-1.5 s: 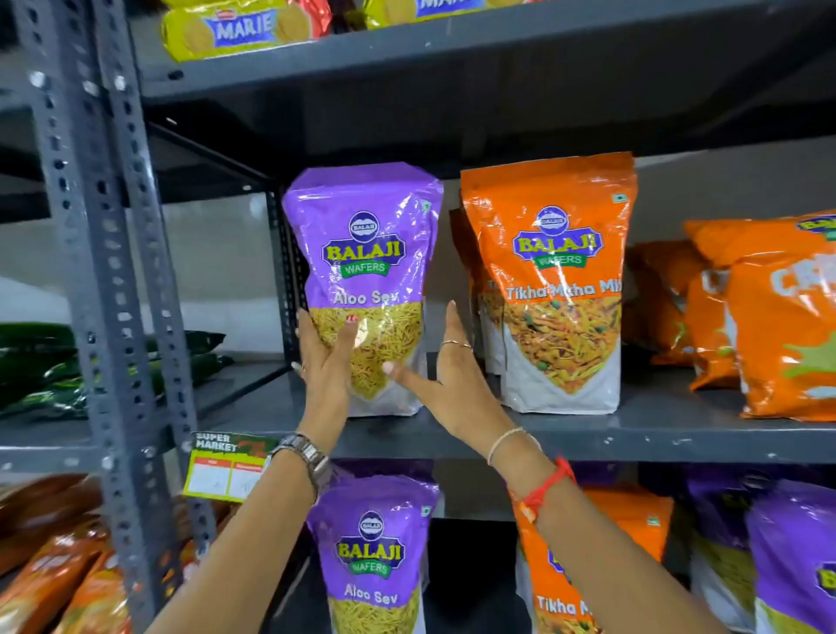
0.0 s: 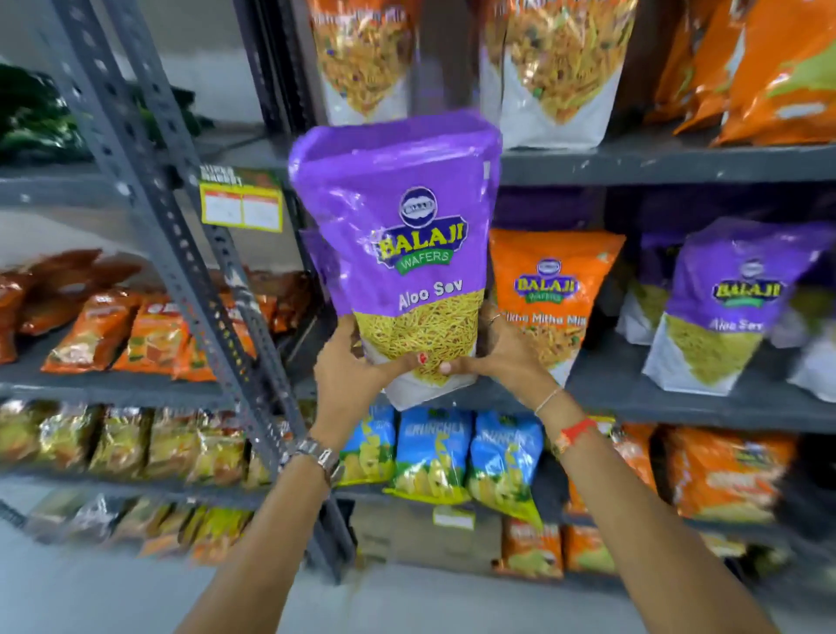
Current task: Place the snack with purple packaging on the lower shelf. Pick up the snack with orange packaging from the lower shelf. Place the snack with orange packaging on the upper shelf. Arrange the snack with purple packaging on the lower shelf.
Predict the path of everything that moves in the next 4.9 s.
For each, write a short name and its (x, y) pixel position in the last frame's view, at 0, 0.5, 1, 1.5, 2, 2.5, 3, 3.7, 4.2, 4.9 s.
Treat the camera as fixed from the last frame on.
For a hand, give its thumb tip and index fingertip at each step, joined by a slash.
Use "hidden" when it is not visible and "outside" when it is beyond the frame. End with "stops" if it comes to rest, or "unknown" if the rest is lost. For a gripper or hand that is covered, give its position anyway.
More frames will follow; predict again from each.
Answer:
purple Balaji Aloo Sev pouch: (408, 259) (431, 308) (439, 296) stops
orange Balaji Tikha Mitha Mix pouch: (549, 305) (549, 305) (549, 305) (549, 305) (543, 311) (533, 274) (461, 71) (357, 8) (357, 45) (357, 45)
left hand: (424, 357)/(385, 323) (449, 371)/(408, 373) (460, 357)/(414, 353) (521, 349)/(489, 324) (537, 359)/(506, 335) (521, 349)/(481, 323) (456, 174)/(405, 151) (356, 72)/(327, 73) (354, 80)/(295, 63) (437, 340)/(410, 320)
right hand: (438, 370)/(449, 311) (447, 385)/(472, 340) (468, 369)/(471, 346) (530, 363)/(585, 340) (541, 369)/(566, 355) (538, 367)/(568, 332) (483, 197)/(525, 152) (372, 89)/(396, 77) (380, 106)/(427, 60) (460, 343)/(484, 314)

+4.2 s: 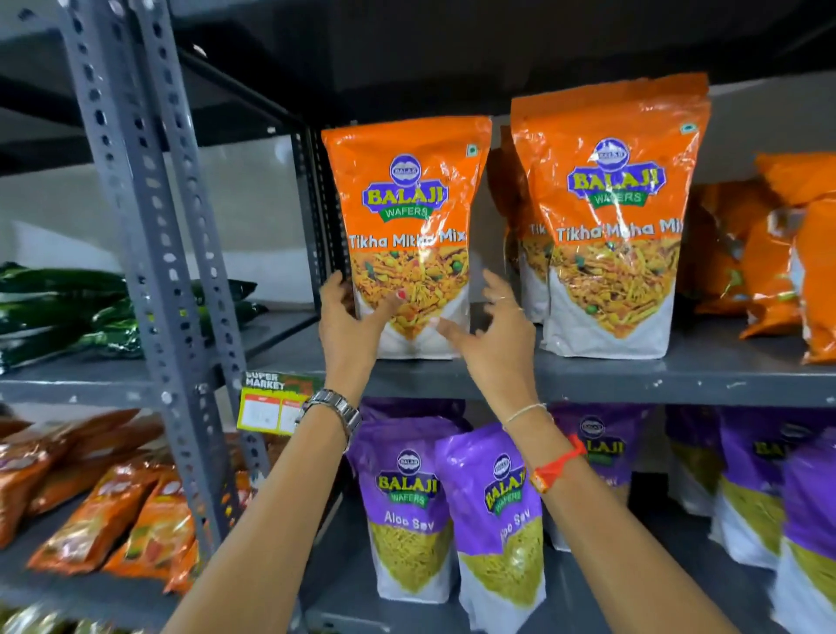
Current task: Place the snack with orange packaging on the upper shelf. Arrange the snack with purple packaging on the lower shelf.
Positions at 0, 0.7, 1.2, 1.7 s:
purple Balaji Aloo Sev pouch: (498, 523) (498, 523) (506, 513) (600, 512)
left hand: (405, 294)/(349, 275) (490, 567)/(455, 532) (493, 564)/(468, 529) (567, 559)/(563, 541)
right hand: (430, 319)/(475, 275) (518, 564)/(542, 516) (515, 558)/(534, 530) (601, 560)/(643, 559)

